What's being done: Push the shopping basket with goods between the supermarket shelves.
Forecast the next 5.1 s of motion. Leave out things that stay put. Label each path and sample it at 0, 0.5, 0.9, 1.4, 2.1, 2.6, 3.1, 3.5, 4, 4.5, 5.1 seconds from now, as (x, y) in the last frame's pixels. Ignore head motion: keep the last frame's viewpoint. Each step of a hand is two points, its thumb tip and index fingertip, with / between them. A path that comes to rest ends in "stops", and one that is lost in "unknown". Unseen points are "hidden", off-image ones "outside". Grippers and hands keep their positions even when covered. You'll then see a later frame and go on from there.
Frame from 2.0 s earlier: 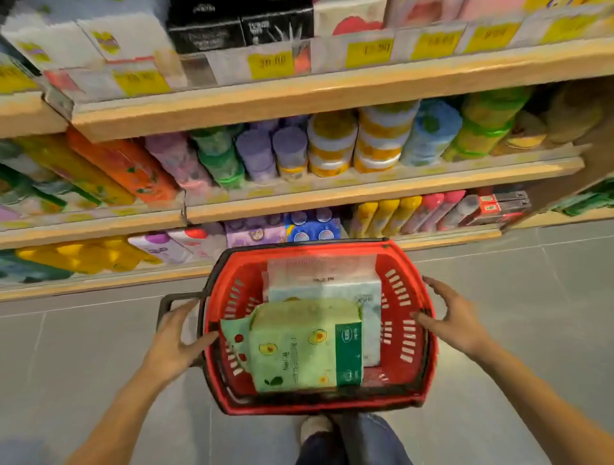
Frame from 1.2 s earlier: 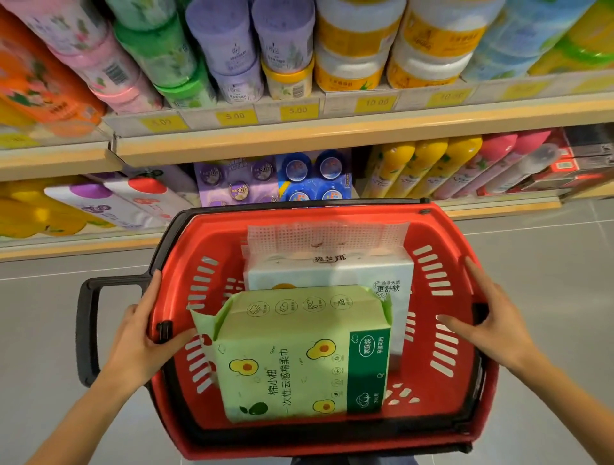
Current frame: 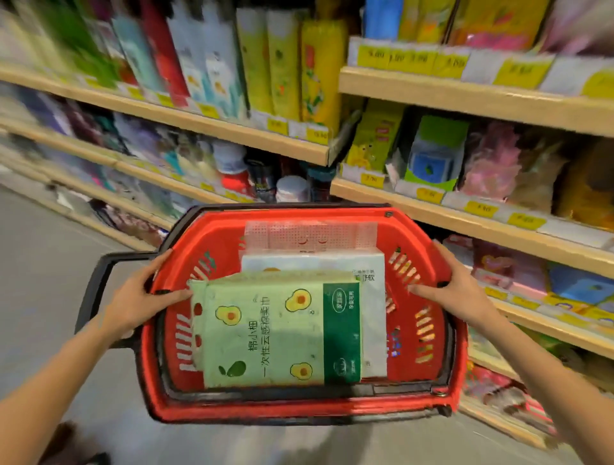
red shopping basket: (305, 314) (111, 250) (21, 182) outside outside outside outside outside outside outside outside
left hand: (191, 293)/(175, 250) outside outside outside outside outside outside outside outside outside outside
right hand: (408, 290)/(430, 241) (230, 194)/(241, 157) (129, 133)/(135, 99) (20, 101)/(26, 76) outside outside outside outside outside outside outside

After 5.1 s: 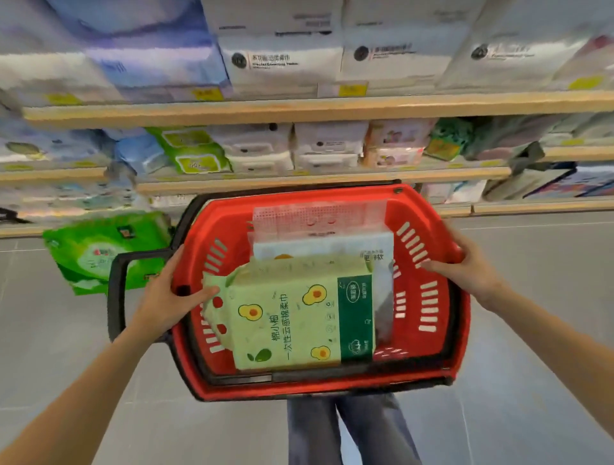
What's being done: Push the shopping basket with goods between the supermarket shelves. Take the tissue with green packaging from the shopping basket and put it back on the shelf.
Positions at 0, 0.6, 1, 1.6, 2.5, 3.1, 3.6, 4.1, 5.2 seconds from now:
red shopping basket: (319, 290) (301, 260) (301, 252) stops
green avocado-print tissue pack: (296, 313) (296, 313) (296, 313) (296, 313) (287, 266) (301, 224) (293, 152) hidden hidden
left hand: (217, 290)/(187, 245) (247, 259)/(223, 232) (248, 252)/(224, 225) (257, 257)/(233, 242) (280, 280)/(258, 260) (303, 252)/(279, 219) (293, 208)/(256, 134) unknown
right hand: (422, 266)/(435, 223) (369, 254)/(383, 226) (364, 247)/(378, 221) (323, 254)/(323, 226) (297, 271)/(281, 239) (316, 236)/(317, 221) (322, 204)/(343, 127) unknown

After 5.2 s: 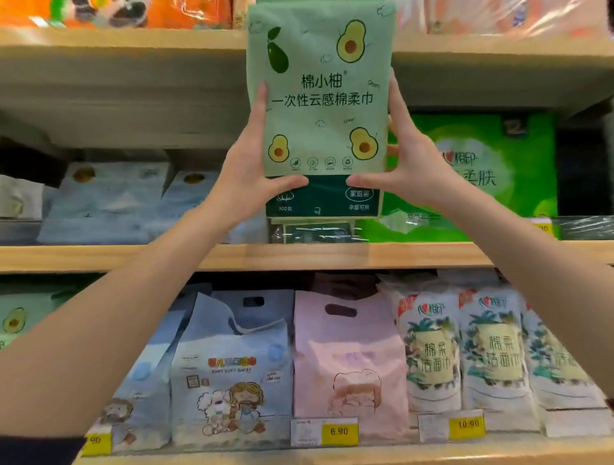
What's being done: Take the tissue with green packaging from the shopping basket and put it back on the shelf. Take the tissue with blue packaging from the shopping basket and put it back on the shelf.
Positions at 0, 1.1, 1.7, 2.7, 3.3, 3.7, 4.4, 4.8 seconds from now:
green avocado-print tissue pack: (321, 107) (313, 178) (310, 175) hidden hidden hidden hidden hidden
left hand: (308, 178)/(259, 79) (296, 221)/(283, 149) (286, 212)/(276, 151) outside unknown
right hand: (350, 177)/(391, 73) (336, 218)/(355, 147) (342, 213)/(353, 151) outside unknown

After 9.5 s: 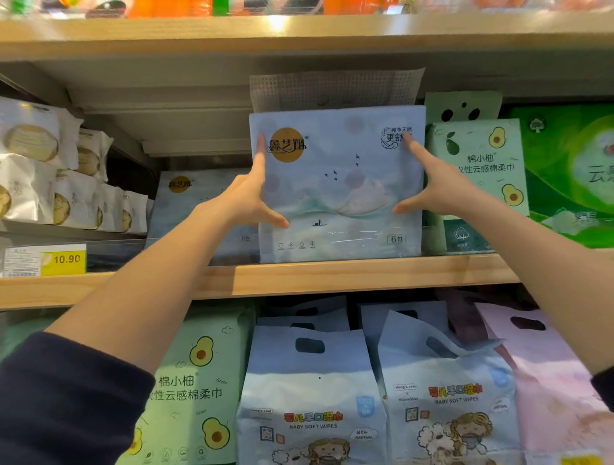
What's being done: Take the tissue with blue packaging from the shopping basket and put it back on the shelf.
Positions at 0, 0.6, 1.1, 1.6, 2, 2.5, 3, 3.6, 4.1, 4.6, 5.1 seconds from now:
light blue tissue multipack: (339, 183) (338, 189) (339, 185) (339, 185) (338, 188) (339, 186) (339, 186) (356, 170) stops
left hand: (289, 222)/(260, 136) (288, 226)/(264, 147) (285, 225)/(262, 143) (300, 227)/(262, 142) (298, 220)/(267, 154) (294, 219)/(264, 150) (287, 219)/(259, 147) (313, 266)/(276, 182) outside unknown
right hand: (392, 208)/(405, 129) (393, 215)/(399, 143) (398, 212)/(408, 139) (393, 218)/(406, 138) (390, 212)/(401, 152) (390, 209)/(406, 147) (399, 208)/(413, 142) (460, 252)/(468, 169) outside unknown

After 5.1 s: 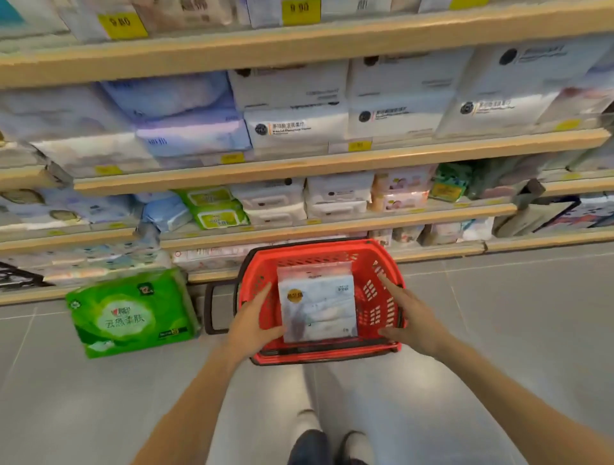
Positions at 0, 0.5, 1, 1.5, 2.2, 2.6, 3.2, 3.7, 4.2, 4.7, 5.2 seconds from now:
light blue tissue multipack: (319, 307) (319, 307) (316, 304) (317, 287) outside hidden hidden hidden hidden hidden hidden
left hand: (292, 331)/(272, 283) (295, 322)/(287, 287) (300, 323)/(287, 284) (299, 308)/(280, 266) (24, 102)/outside unknown
right hand: (379, 332)/(382, 272) (347, 316)/(346, 281) (339, 319)/(344, 281) (345, 306)/(355, 260) unknown

